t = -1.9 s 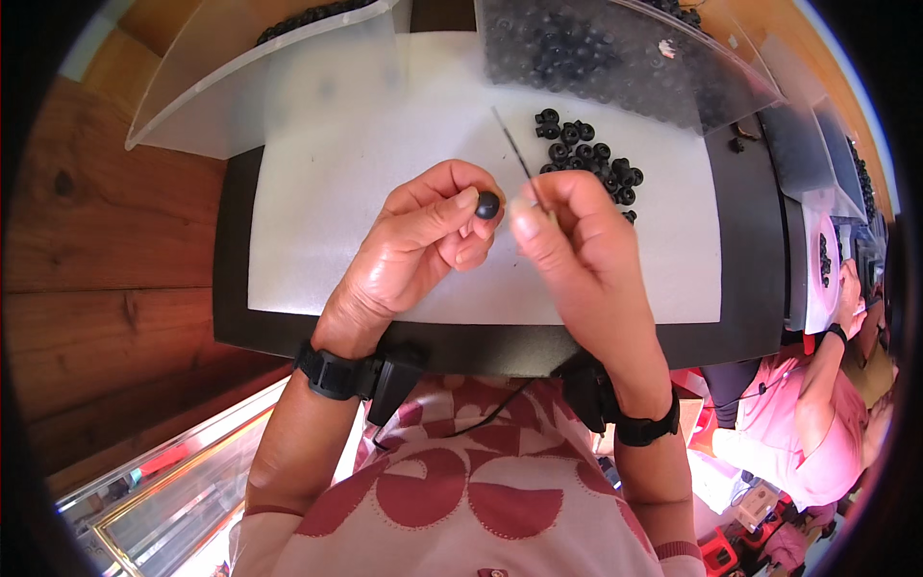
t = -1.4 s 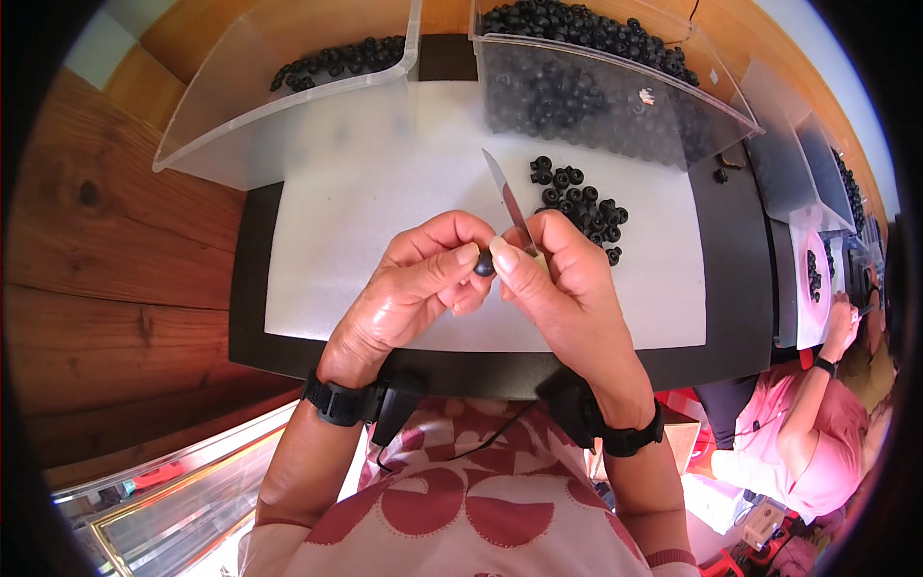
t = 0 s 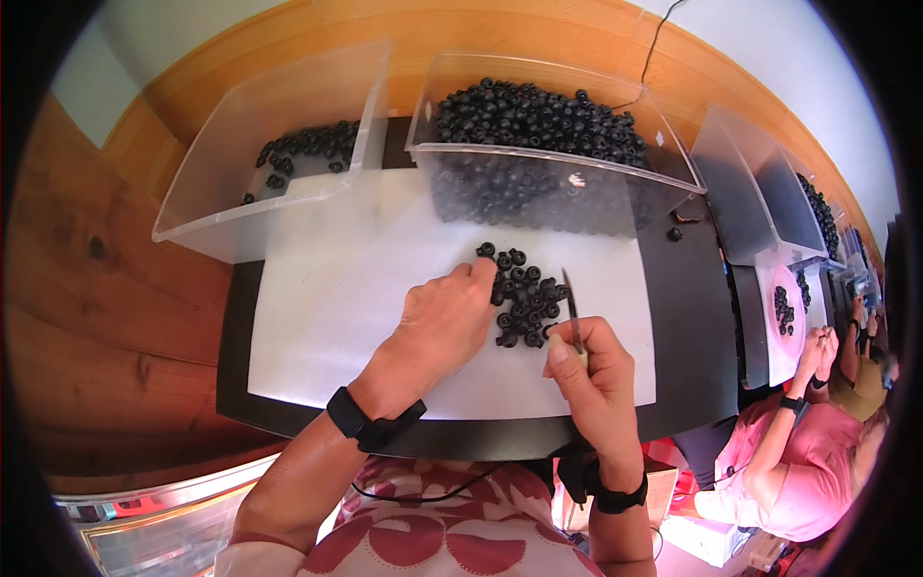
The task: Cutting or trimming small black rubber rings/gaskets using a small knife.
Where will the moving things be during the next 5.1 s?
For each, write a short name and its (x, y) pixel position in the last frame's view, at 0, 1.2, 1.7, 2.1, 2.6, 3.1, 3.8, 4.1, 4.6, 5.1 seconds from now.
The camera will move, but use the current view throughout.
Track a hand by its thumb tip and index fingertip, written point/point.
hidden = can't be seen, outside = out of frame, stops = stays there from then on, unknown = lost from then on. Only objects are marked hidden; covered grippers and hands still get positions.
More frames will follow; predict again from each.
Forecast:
small paring knife: (574, 319) (494, 329) (487, 366) (470, 392) (468, 391) (484, 386) (494, 382) (506, 356) (487, 348) (480, 342)
small black rubber ring: hidden (470, 331) (470, 359) (463, 374) (454, 392) (451, 398) (453, 403) (454, 387) (461, 337) (454, 334)
left hand: (486, 309)/(477, 286) (479, 346)/(478, 332) (474, 370)/(481, 351) (442, 372)/(451, 357) (441, 390)/(459, 376) (431, 390)/(460, 382) (440, 394)/(469, 385) (443, 377)/(473, 375) (446, 322)/(466, 330) (438, 319)/(461, 325)
right hand: (553, 346)/(553, 344) (479, 356)/(490, 338) (483, 390)/(475, 347) (470, 412)/(460, 366) (462, 420)/(457, 387) (460, 411)/(457, 387) (454, 410)/(459, 392) (467, 383)/(465, 377) (477, 375)/(497, 351) (479, 363)/(495, 345)

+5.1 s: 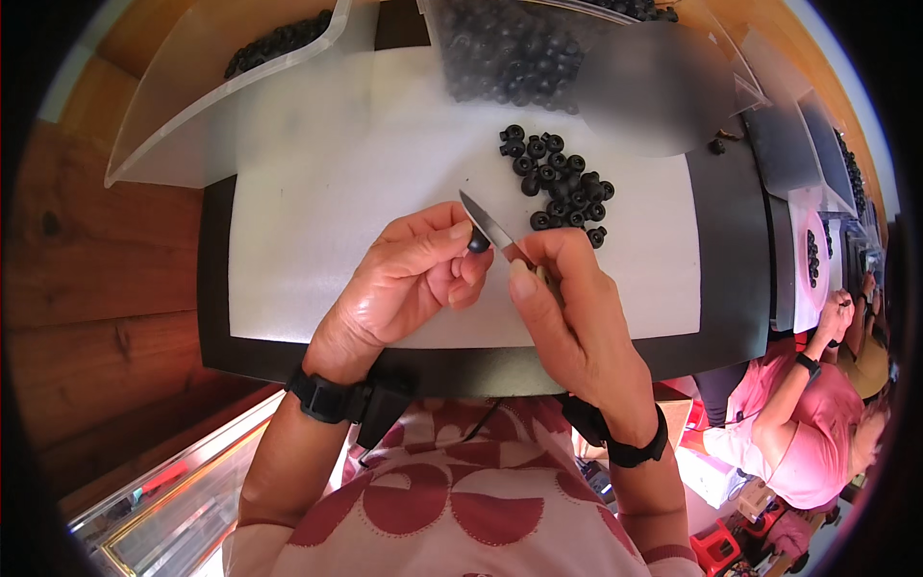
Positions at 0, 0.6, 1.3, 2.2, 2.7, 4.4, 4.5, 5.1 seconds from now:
small paring knife: (513, 251) (498, 268) (504, 268) (520, 224) (495, 223) (623, 236) (623, 236) (600, 213)
small black rubber ring: (512, 149) (512, 149) (512, 149) (512, 149) (512, 149) hidden hidden (486, 184)
left hand: (457, 221)/(486, 228) (443, 222)/(479, 221) (451, 227)/(478, 225) (456, 223)/(486, 226) (464, 242)/(487, 235) (500, 159)/(511, 144) (500, 158)/(511, 143) (486, 192)/(497, 179)
right hand: (514, 279)/(533, 256) (501, 297)/(522, 275) (506, 295)/(529, 278) (518, 252)/(540, 237) (479, 256)/(504, 248) (599, 270)/(603, 260) (598, 268)/(603, 259) (575, 247)/(577, 241)

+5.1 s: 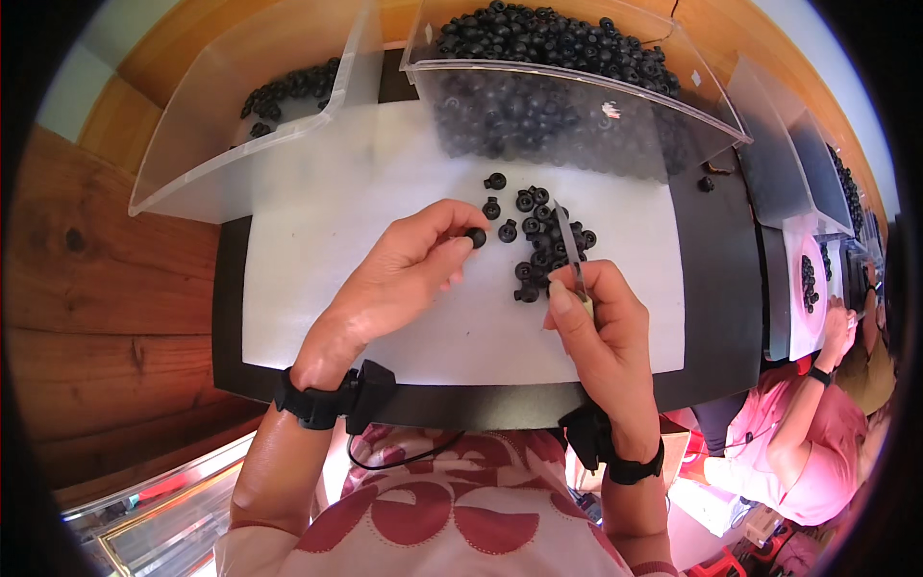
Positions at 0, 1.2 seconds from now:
small paring knife: (575, 264) (475, 315)
small black rubber ring: (475, 237) (445, 283)
left hand: (472, 246)/(484, 232) (426, 272)/(457, 268)
right hand: (551, 296)/(555, 290) (479, 340)/(497, 323)

